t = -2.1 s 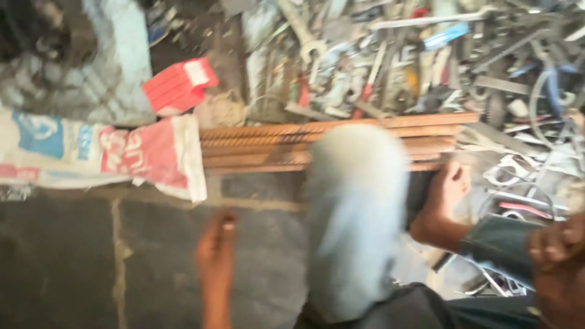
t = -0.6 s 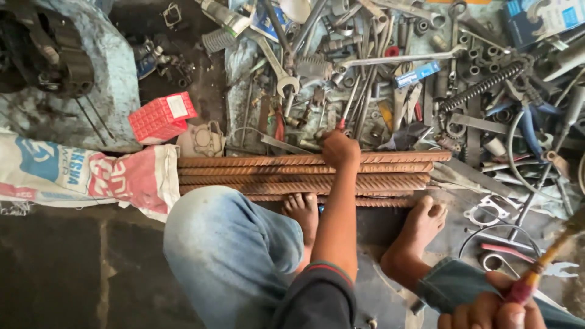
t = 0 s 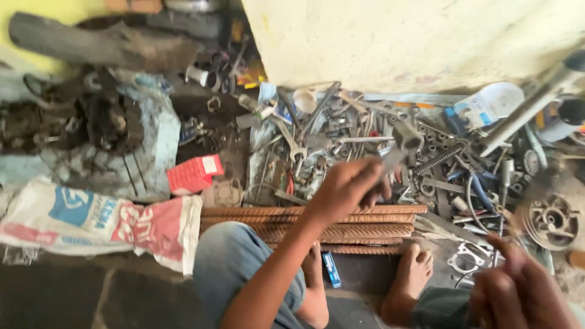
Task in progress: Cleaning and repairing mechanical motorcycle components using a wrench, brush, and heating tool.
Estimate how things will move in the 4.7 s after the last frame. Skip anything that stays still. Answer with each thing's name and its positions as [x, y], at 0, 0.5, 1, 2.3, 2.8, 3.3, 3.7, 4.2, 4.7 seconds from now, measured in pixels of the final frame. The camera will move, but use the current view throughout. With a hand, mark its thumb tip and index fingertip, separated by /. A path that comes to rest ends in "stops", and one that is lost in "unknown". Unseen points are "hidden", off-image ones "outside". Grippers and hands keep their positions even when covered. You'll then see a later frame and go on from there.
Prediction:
small brush with yellow and pink handle: [517, 233] [452, 243] [447, 233] [448, 243] [433, 244] [438, 261] [441, 269] [430, 253] [445, 242]
flat steel wrench with hex socket head: [391, 163] [385, 192] [387, 194] [394, 210] [390, 211] [405, 218] [408, 221] [398, 211] [398, 208]
left hand: [375, 167]/[388, 174] [376, 199]/[391, 194] [377, 202]/[386, 199] [381, 220]/[386, 201] [380, 221]/[385, 203] [392, 231]/[403, 209] [392, 231]/[406, 213] [384, 221]/[391, 209] [390, 220]/[390, 204]
right hand: [499, 276]/[500, 251] [456, 273]/[457, 248] [447, 272]/[462, 253] [452, 276]/[464, 255] [440, 286]/[447, 262] [463, 300]/[428, 291] [467, 311]/[438, 320] [436, 298]/[418, 286] [462, 271]/[474, 256]

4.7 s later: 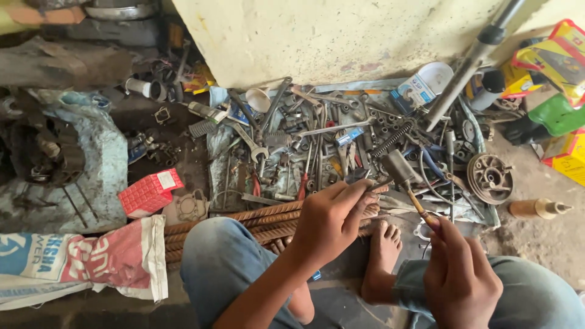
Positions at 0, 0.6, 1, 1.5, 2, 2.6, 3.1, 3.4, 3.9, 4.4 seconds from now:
small brush with yellow and pink handle: [421, 210] [368, 244] [419, 210] [418, 215] [417, 215] [415, 218] [408, 219] [409, 219] [402, 219] [407, 238]
flat steel wrench with hex socket head: [377, 186] [333, 151] [353, 174] [367, 182] [369, 187] [366, 189] [362, 190] [364, 190] [367, 191] [374, 198]
left hand: [370, 198]/[368, 183] [335, 169]/[342, 158] [345, 183]/[352, 178] [357, 191]/[358, 183] [359, 197]/[357, 182] [356, 198]/[354, 182] [354, 199]/[353, 185] [355, 201]/[354, 186] [354, 201]/[355, 185] [362, 208]/[369, 185]
right hand: [439, 234]/[448, 219] [398, 262]/[382, 259] [422, 252]/[425, 224] [427, 244]/[437, 219] [426, 240]/[436, 216] [425, 237]/[434, 217] [422, 236]/[429, 220] [423, 236]/[430, 216] [405, 244]/[412, 222] [427, 264]/[395, 264]

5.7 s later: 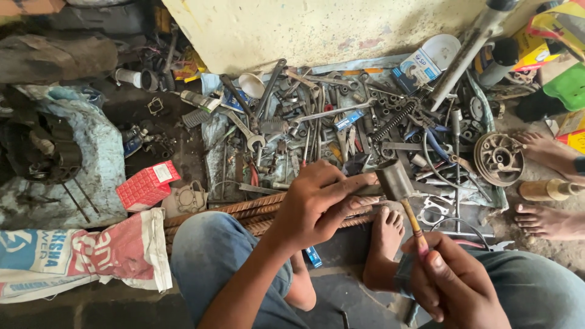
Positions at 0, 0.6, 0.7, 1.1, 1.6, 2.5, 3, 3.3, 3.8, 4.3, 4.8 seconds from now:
small brush with yellow and pink handle: [415, 227] [416, 221] [410, 224] [401, 233] [412, 234] [418, 231] [432, 209] [412, 188] [404, 202] [412, 192] [416, 200]
flat steel wrench with hex socket head: [369, 191] [368, 189] [368, 189] [371, 193] [370, 192] [363, 183] [355, 170] [373, 182] [372, 179] [371, 183] [367, 183]
left hand: [361, 201]/[371, 176] [356, 198]/[364, 176] [355, 198]/[364, 176] [360, 202]/[367, 179] [361, 200]/[366, 179] [354, 188]/[357, 172] [351, 184]/[350, 165] [369, 195]/[368, 170] [362, 194]/[360, 170] [362, 199]/[360, 172] [360, 197]/[361, 177]
right hand: [431, 254]/[408, 249] [414, 249]/[419, 233] [415, 252]/[409, 236] [412, 254]/[394, 243] [416, 255]/[416, 242] [444, 257]/[422, 272] [425, 251]/[422, 223] [401, 234]/[413, 208] [391, 234]/[404, 215] [385, 227]/[402, 214] [412, 240]/[410, 219]

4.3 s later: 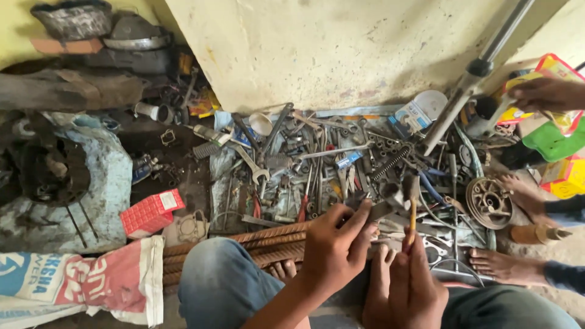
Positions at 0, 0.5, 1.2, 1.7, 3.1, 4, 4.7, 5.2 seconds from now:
small brush with yellow and pink handle: [412, 222] [415, 234] [432, 251] [423, 259] [392, 262] [391, 269] [396, 259] [397, 264]
flat steel wrench with hex socket head: [377, 212] [372, 212] [377, 236] [373, 233] [368, 220] [372, 226] [376, 225] [381, 223]
left hand: [368, 226]/[367, 201] [367, 224]/[367, 207] [362, 240]/[364, 225] [365, 241]/[364, 232] [329, 208]/[377, 225] [327, 208]/[378, 225] [345, 214]/[376, 239] [363, 229]/[379, 244]
right hand: [389, 254]/[404, 242] [412, 273]/[409, 252] [439, 292]/[425, 268] [432, 296]/[421, 275] [404, 282]/[403, 252] [425, 266]/[425, 241] [385, 292]/[382, 264] [397, 297]/[390, 273]

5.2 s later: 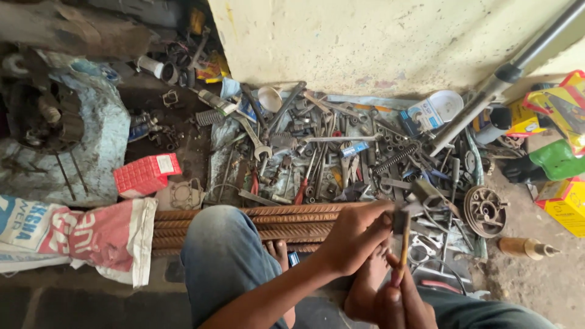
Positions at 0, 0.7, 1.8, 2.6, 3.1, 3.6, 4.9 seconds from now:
small brush with yellow and pink handle: [402, 256] [467, 243] [368, 269] [436, 258] [415, 257] [426, 257] hidden
flat steel wrench with hex socket head: [402, 214] [395, 223] [379, 204] [373, 214] [399, 213] [398, 222] hidden
left hand: [387, 218]/[393, 234] [367, 197]/[408, 226] [344, 175]/[398, 192] [384, 207]/[387, 193] [385, 191]/[395, 220] [385, 202]/[396, 215] [373, 248]/[368, 243]
right hand: [399, 288]/[394, 264] [448, 279]/[439, 254] [406, 277]/[410, 257] [433, 284]/[443, 268] [417, 281]/[421, 254] [421, 289]/[421, 258] unknown

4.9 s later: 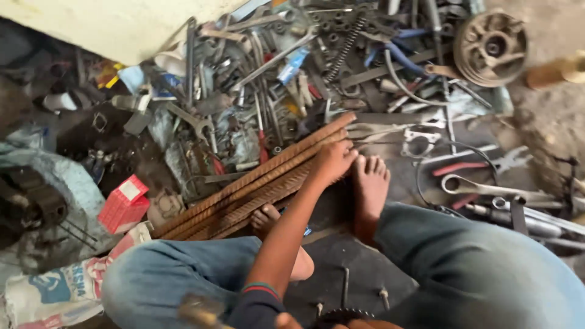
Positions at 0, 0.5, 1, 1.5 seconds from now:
dark flat metal piece: [316, 115] [316, 115] [304, 130] [301, 136]
left hand: [357, 154]/[353, 149] [316, 126]/[309, 118] [298, 145]/[298, 140] [299, 123]/[301, 121]

